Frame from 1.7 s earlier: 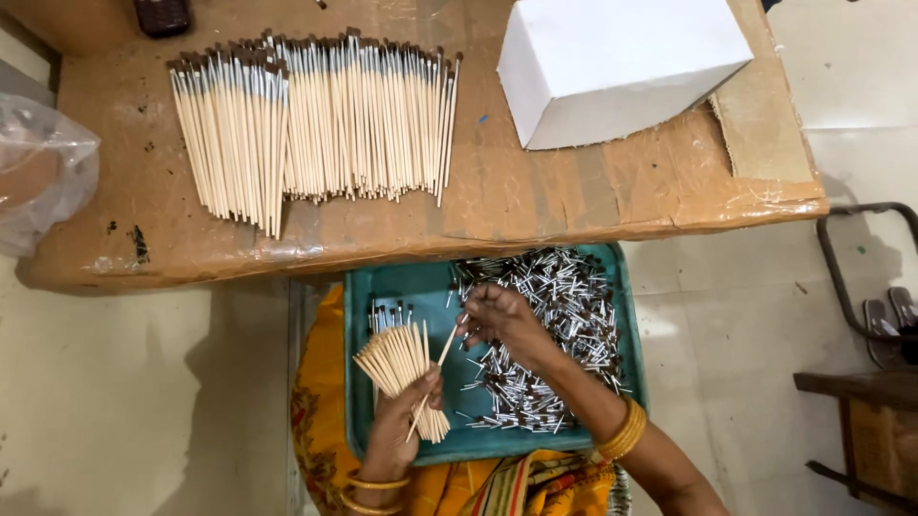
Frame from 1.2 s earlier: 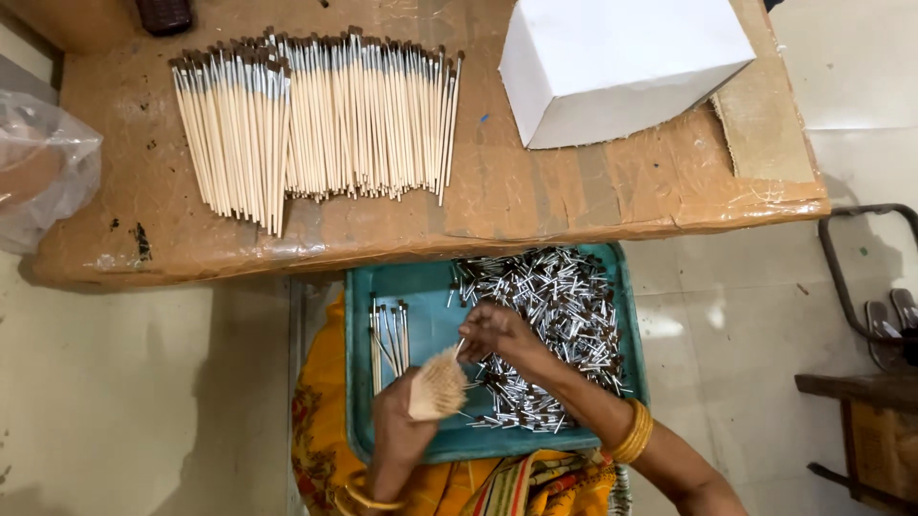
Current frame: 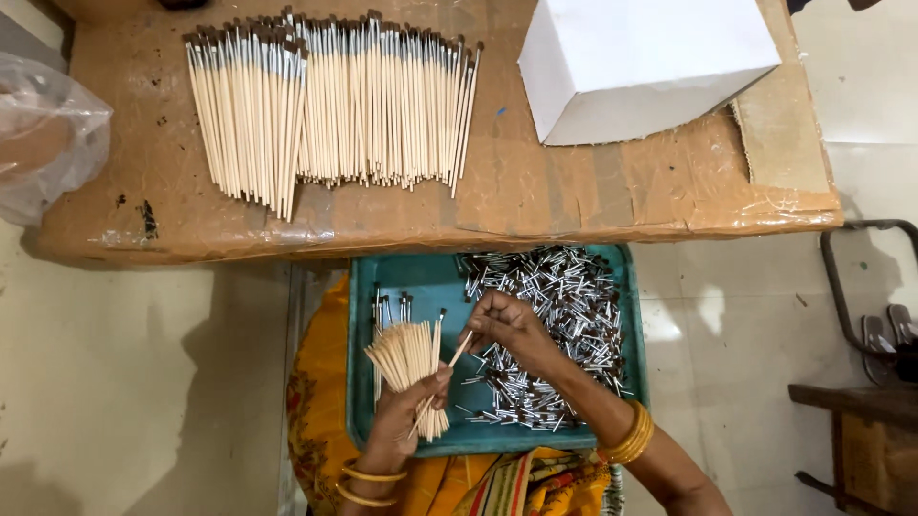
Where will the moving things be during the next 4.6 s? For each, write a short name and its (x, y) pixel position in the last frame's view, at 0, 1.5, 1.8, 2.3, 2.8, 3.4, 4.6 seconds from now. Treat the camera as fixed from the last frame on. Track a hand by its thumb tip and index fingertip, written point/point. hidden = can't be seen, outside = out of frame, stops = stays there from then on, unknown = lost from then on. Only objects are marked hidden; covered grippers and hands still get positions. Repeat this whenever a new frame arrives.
left hand: (442, 375)/(440, 367) (442, 366)/(443, 360) (447, 374)/(442, 369) (424, 387)/(418, 377) (442, 371)/(443, 362) (444, 377)/(441, 366) (441, 368)/(444, 359)
right hand: (476, 317)/(475, 322) (484, 299)/(482, 303) (475, 315)/(475, 321) (465, 311)/(456, 300) (479, 307)/(479, 312) (473, 322)/(474, 322) (483, 301)/(481, 307)

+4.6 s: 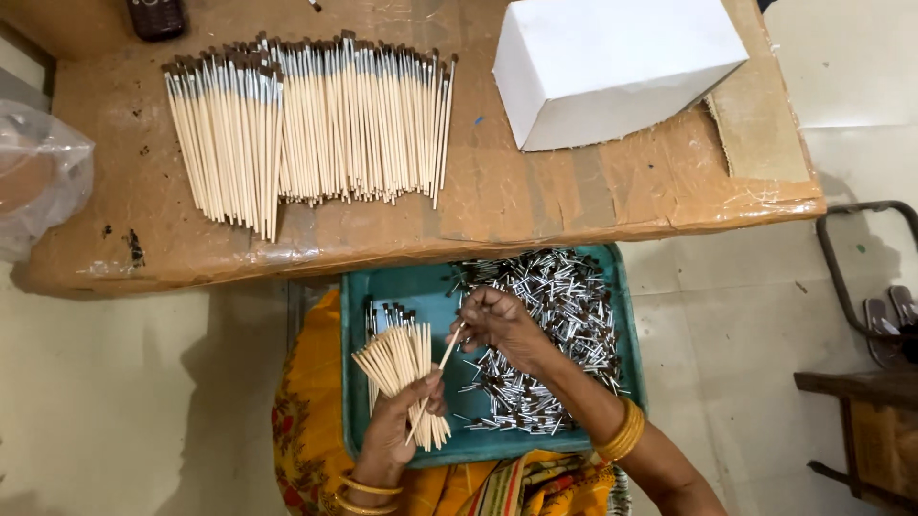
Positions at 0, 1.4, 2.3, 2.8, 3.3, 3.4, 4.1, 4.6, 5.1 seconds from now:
bundle of wooden brush handles: (402, 380) (392, 382) (385, 382) (398, 379) (383, 390) (381, 386) (379, 379) (391, 388) (387, 382)
left hand: (431, 379)/(434, 369) (419, 382)/(424, 372) (417, 385)/(413, 376) (435, 381)/(431, 369) (412, 398)/(402, 388) (409, 393)/(401, 385) (410, 388)/(405, 376) (420, 383)/(423, 374) (422, 396)/(416, 382)
right hand: (468, 310)/(467, 316) (459, 310)/(460, 313) (450, 294)/(448, 287) (457, 319)/(460, 325) (418, 310)/(400, 297) (422, 302)/(409, 290) (429, 303)/(427, 296) (452, 318)/(452, 323) (444, 340)/(443, 344)

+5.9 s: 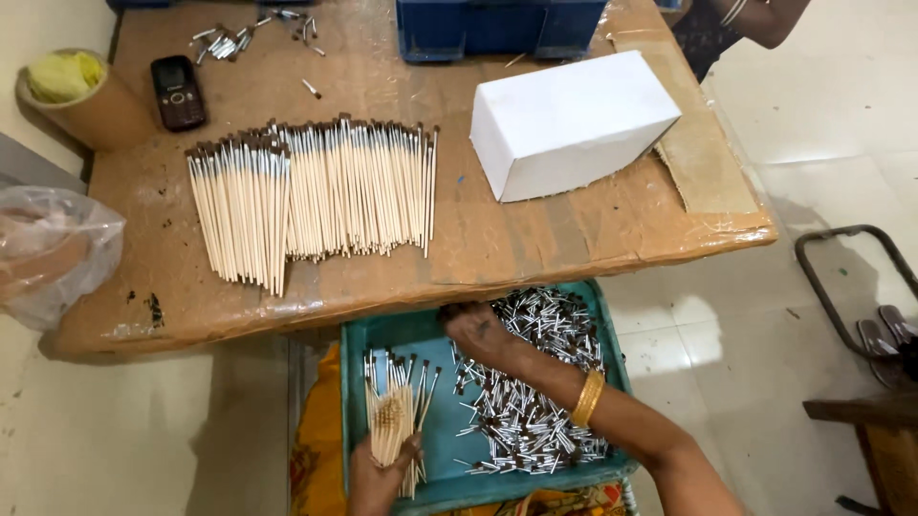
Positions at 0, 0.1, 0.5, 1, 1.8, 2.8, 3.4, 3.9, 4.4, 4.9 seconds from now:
bundle of wooden brush handles: (390, 427) (383, 430) (380, 435) (412, 424) (428, 434) (395, 434) (400, 442) (437, 452) (394, 454) (395, 444)
left hand: (415, 439)/(411, 430) (411, 436)/(408, 428) (413, 435)/(408, 421) (441, 421)/(441, 413) (430, 449)/(424, 422) (422, 444)/(414, 432) (429, 437)/(432, 426) (431, 461)/(421, 432) (423, 451)/(417, 440) (430, 436)/(425, 429)
right hand: (459, 334)/(463, 334) (464, 332)/(464, 332) (476, 342)/(468, 334) (477, 353)/(477, 357) (479, 352)/(467, 336) (440, 363)/(435, 354) (462, 361)/(461, 367) (443, 379)/(447, 386) (430, 356)/(430, 350) (450, 371)/(451, 377)

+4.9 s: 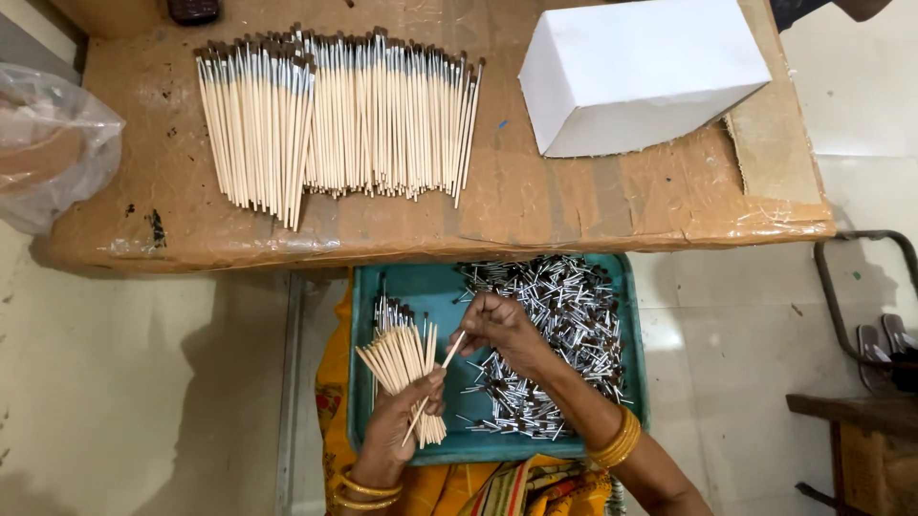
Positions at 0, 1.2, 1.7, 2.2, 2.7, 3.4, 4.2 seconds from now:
bundle of wooden brush handles: (403, 378) (406, 377) (420, 379) (431, 387) (395, 388) (408, 376) (397, 371)
left hand: (439, 377)/(433, 369) (436, 376)/(437, 367) (447, 384)/(442, 369) (452, 390)/(445, 373) (424, 395)/(420, 390) (440, 385)/(435, 374) (427, 372)/(425, 361)
right hand: (469, 318)/(468, 324) (478, 309)/(477, 313) (472, 323)/(472, 327) (467, 325)/(477, 328) (457, 308)/(451, 301) (464, 326)/(465, 332) (467, 291)/(467, 288)

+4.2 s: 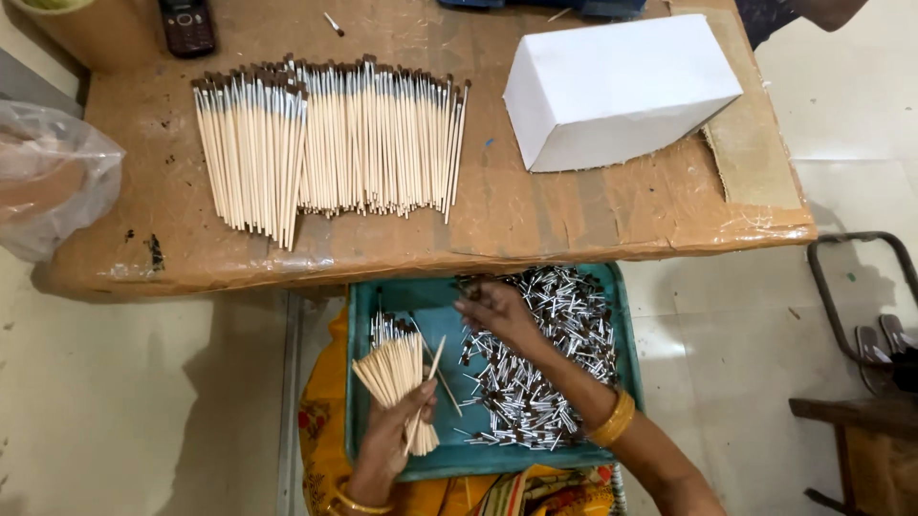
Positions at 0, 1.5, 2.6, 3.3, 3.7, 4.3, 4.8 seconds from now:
bundle of wooden brush handles: (397, 387) (460, 394) (407, 393) (431, 413) (399, 403) (403, 396) (416, 392)
left hand: (427, 386)/(425, 376) (442, 409)/(447, 372) (439, 391)/(439, 383) (429, 422)/(425, 397) (428, 405)/(427, 404) (436, 393)/(436, 384) (443, 394)/(439, 387)
right hand: (463, 305)/(462, 302) (474, 309)/(475, 308) (477, 321)/(476, 329) (469, 336)/(464, 343) (478, 307)/(480, 304) (470, 329)/(470, 334) (465, 338)/(466, 347)

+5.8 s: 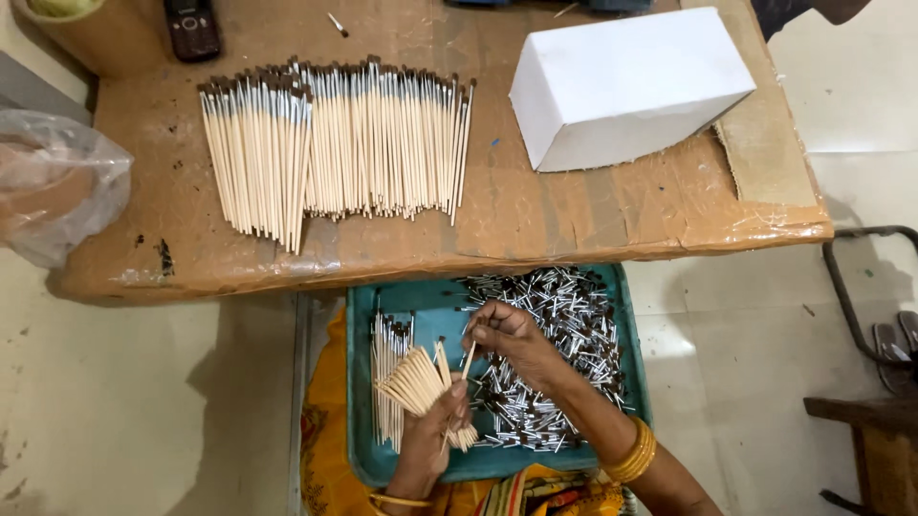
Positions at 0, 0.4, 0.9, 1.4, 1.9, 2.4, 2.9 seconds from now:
bundle of wooden brush handles: (425, 393) (437, 390) (415, 388) (418, 386) (394, 392) (424, 387) (405, 394)
thin wooden paintbrush: (462, 384) (459, 363) (449, 363) (453, 371) (437, 378) hidden hidden
left hand: (459, 390)/(458, 377) (457, 384)/(453, 370) (447, 377)/(448, 369) (455, 372)/(454, 367) (402, 395)/(392, 368) (415, 407)/(410, 383) (433, 391)/(428, 381)
right hand: (476, 330)/(478, 333) (468, 322)/(474, 324) (472, 308)/(454, 321) (450, 327)/(462, 334) (461, 303)/(452, 301) (464, 303)/(468, 306) (473, 320)/(473, 320)

